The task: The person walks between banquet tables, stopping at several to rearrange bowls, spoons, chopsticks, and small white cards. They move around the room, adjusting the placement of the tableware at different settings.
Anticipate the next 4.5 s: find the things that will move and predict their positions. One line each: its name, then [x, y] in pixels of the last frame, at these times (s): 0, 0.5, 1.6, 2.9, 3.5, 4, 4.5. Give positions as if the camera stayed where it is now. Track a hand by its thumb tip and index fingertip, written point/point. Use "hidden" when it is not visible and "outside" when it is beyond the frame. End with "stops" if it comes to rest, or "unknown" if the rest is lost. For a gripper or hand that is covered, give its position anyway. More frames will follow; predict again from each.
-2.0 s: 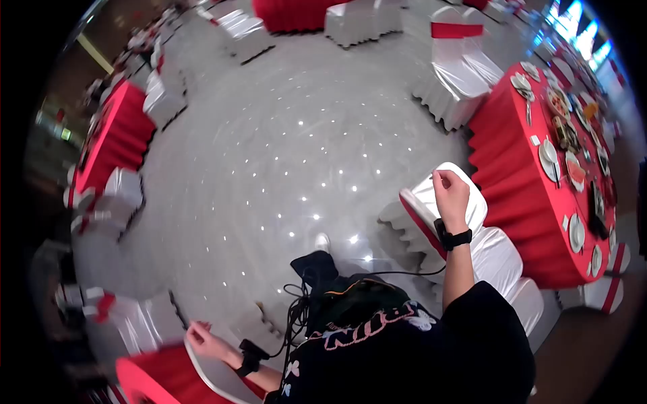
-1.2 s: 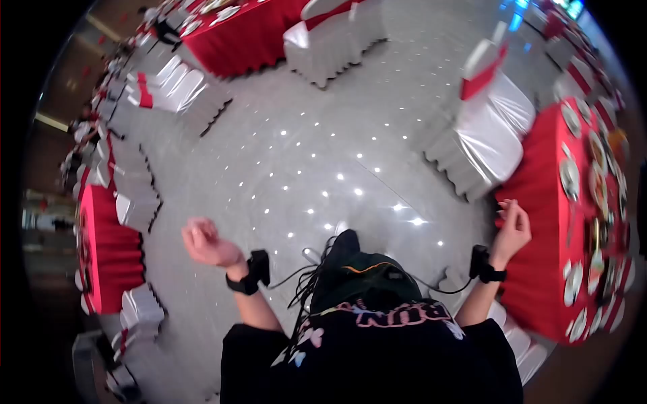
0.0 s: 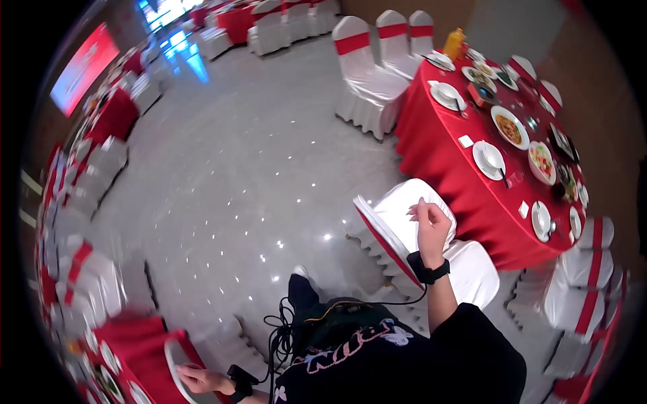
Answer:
black chopsticks: [435, 60] [435, 60] [435, 60] [443, 64] [451, 68] [450, 64] [445, 67]
left hand: [175, 365]/[186, 363] [212, 70]/[216, 79] [381, 18]/[378, 22] [427, 60]/[424, 59] [430, 57]/[428, 58] [422, 52]/[420, 53] [411, 40]/[409, 42]
right hand: [424, 202]/[415, 211] [400, 100]/[393, 106] [426, 53]/[424, 56] [435, 61]/[437, 64] [443, 67]/[443, 70] [443, 64]/[446, 67] [446, 72]/[451, 78]

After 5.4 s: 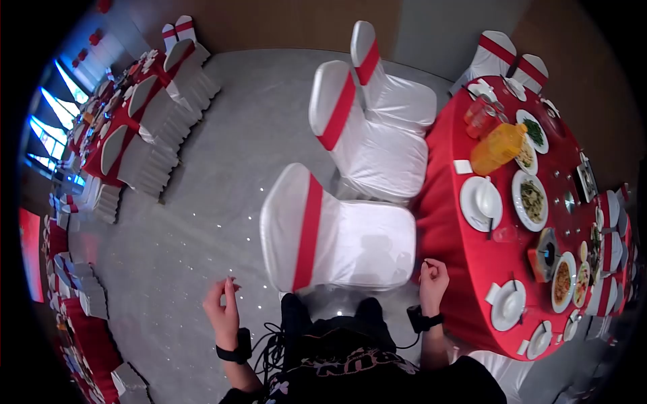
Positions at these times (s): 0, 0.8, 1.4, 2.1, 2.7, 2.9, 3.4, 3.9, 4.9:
left hand: [228, 282]/[232, 280] [172, 113]/[176, 115] [246, 20]/[246, 24] outside outside [452, 4]/[452, 6] [488, 36]/[487, 37] [498, 51]/[496, 51] [496, 53]/[495, 53]
right hand: [425, 263]/[427, 260] [294, 138]/[298, 140] [349, 24]/[350, 27] [398, 10]/[398, 13] [420, 15]/[419, 17] [431, 25]/[430, 28] [476, 91]/[477, 95] [482, 104]/[485, 107] [482, 104]/[488, 106]

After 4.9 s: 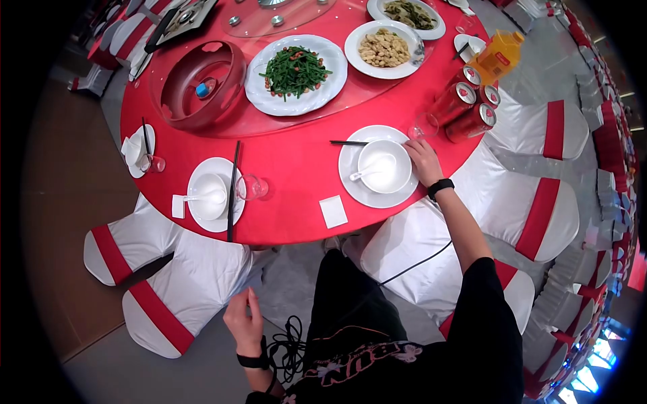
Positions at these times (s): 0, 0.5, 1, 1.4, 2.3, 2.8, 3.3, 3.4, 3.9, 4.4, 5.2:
black chopsticks: [234, 191] [234, 191] [234, 191] [234, 191] [234, 184] [224, 174] stops
clear drinking glass: [252, 188] [252, 188] [252, 188] [252, 188] [252, 188] [252, 188] [252, 188] [252, 188] [252, 188] [258, 188] [254, 175]
left hand: [250, 292]/[251, 294] [252, 297]/[252, 298] [256, 298]/[257, 299] [250, 295]/[251, 296] [167, 243]/[171, 246] [182, 227]/[186, 230] [188, 224]/[192, 228] [187, 224]/[191, 229] [183, 227]/[188, 232] [176, 228]/[181, 233] [174, 233]/[179, 237]
right hand: [410, 157]/[404, 146] [410, 156]/[406, 146] [410, 155]/[408, 145] [455, 194]/[459, 189] [222, 223]/[235, 221] [237, 202]/[243, 196] [237, 196]/[241, 189] [236, 195]/[240, 188] [233, 207]/[238, 197] [248, 200]/[263, 176] [241, 188]/[258, 167]

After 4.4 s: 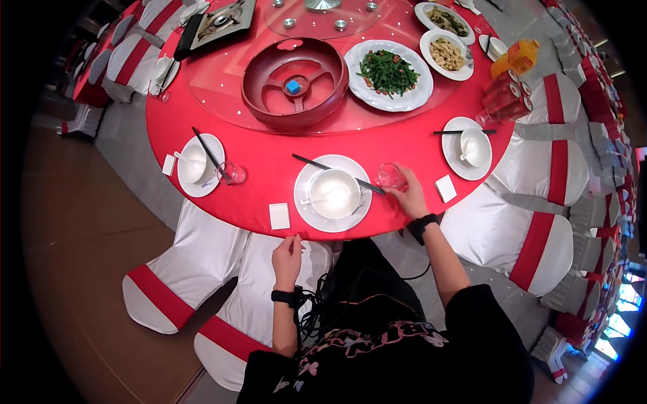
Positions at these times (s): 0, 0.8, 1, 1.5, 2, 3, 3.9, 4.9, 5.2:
clear drinking glass: [390, 177] [380, 166] [381, 167] [378, 165] [378, 165] [378, 165] [378, 165] hidden hidden
left hand: [297, 237]/[300, 242] [293, 244]/[296, 248] [295, 243]/[297, 248] [251, 221]/[247, 221] [242, 176]/[224, 176] [245, 199]/[244, 204] [234, 196]/[237, 206] [483, 337]/[486, 332] [529, 351]/[530, 349]
right hand: [386, 188]/[399, 164] [376, 178]/[387, 158] [380, 181]/[391, 155] [465, 232]/[466, 224] [461, 231]/[459, 226] [453, 223]/[450, 217] [454, 232]/[451, 227] [515, 353]/[515, 348] [511, 386]/[512, 383]

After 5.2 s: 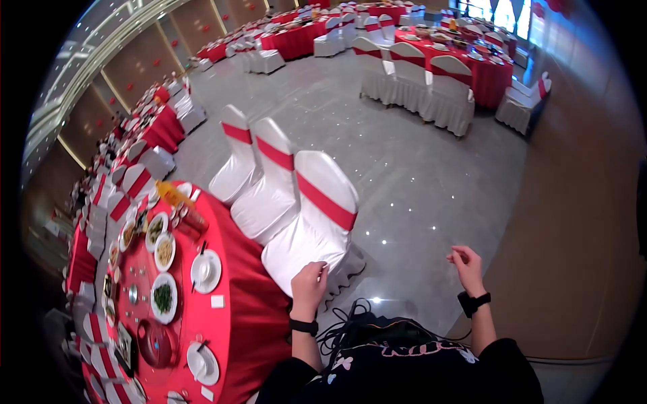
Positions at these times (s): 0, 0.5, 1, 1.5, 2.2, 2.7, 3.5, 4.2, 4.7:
left hand: [327, 269]/[325, 267] [397, 172]/[396, 170] [383, 119]/[382, 118] [358, 71]/[358, 70] [310, 66]/[308, 65] [277, 70]/[277, 70] [214, 94]/[213, 94] [192, 109]/[192, 109] [178, 104]/[178, 105]
right hand: [454, 254]/[451, 250] [494, 201]/[493, 200] [471, 128]/[470, 129] [416, 69]/[416, 70] [338, 54]/[338, 56] [280, 64]/[280, 66] [224, 82]/[224, 84] [191, 96]/[193, 96] [193, 89]/[197, 87]

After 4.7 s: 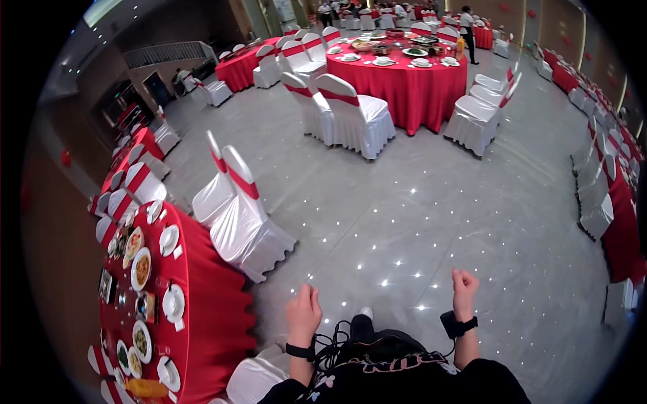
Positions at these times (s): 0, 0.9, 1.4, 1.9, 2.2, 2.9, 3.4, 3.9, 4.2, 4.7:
left hand: [315, 290]/[311, 295] [317, 151]/[314, 150] [325, 123]/[322, 122] [419, 92]/[418, 91] [459, 92]/[459, 92] [483, 93]/[484, 93] [544, 119]/[543, 118] [583, 159]/[583, 158] [613, 183]/[614, 183] [621, 203]/[621, 203]
right hand: [454, 269]/[461, 288] [400, 131]/[408, 142] [410, 93]/[417, 101] [481, 118]/[480, 126] [494, 124]/[488, 129] [515, 128]/[509, 130] [566, 176]/[562, 180] [585, 224]/[581, 224] [612, 229]/[609, 230] [628, 246]/[626, 249]

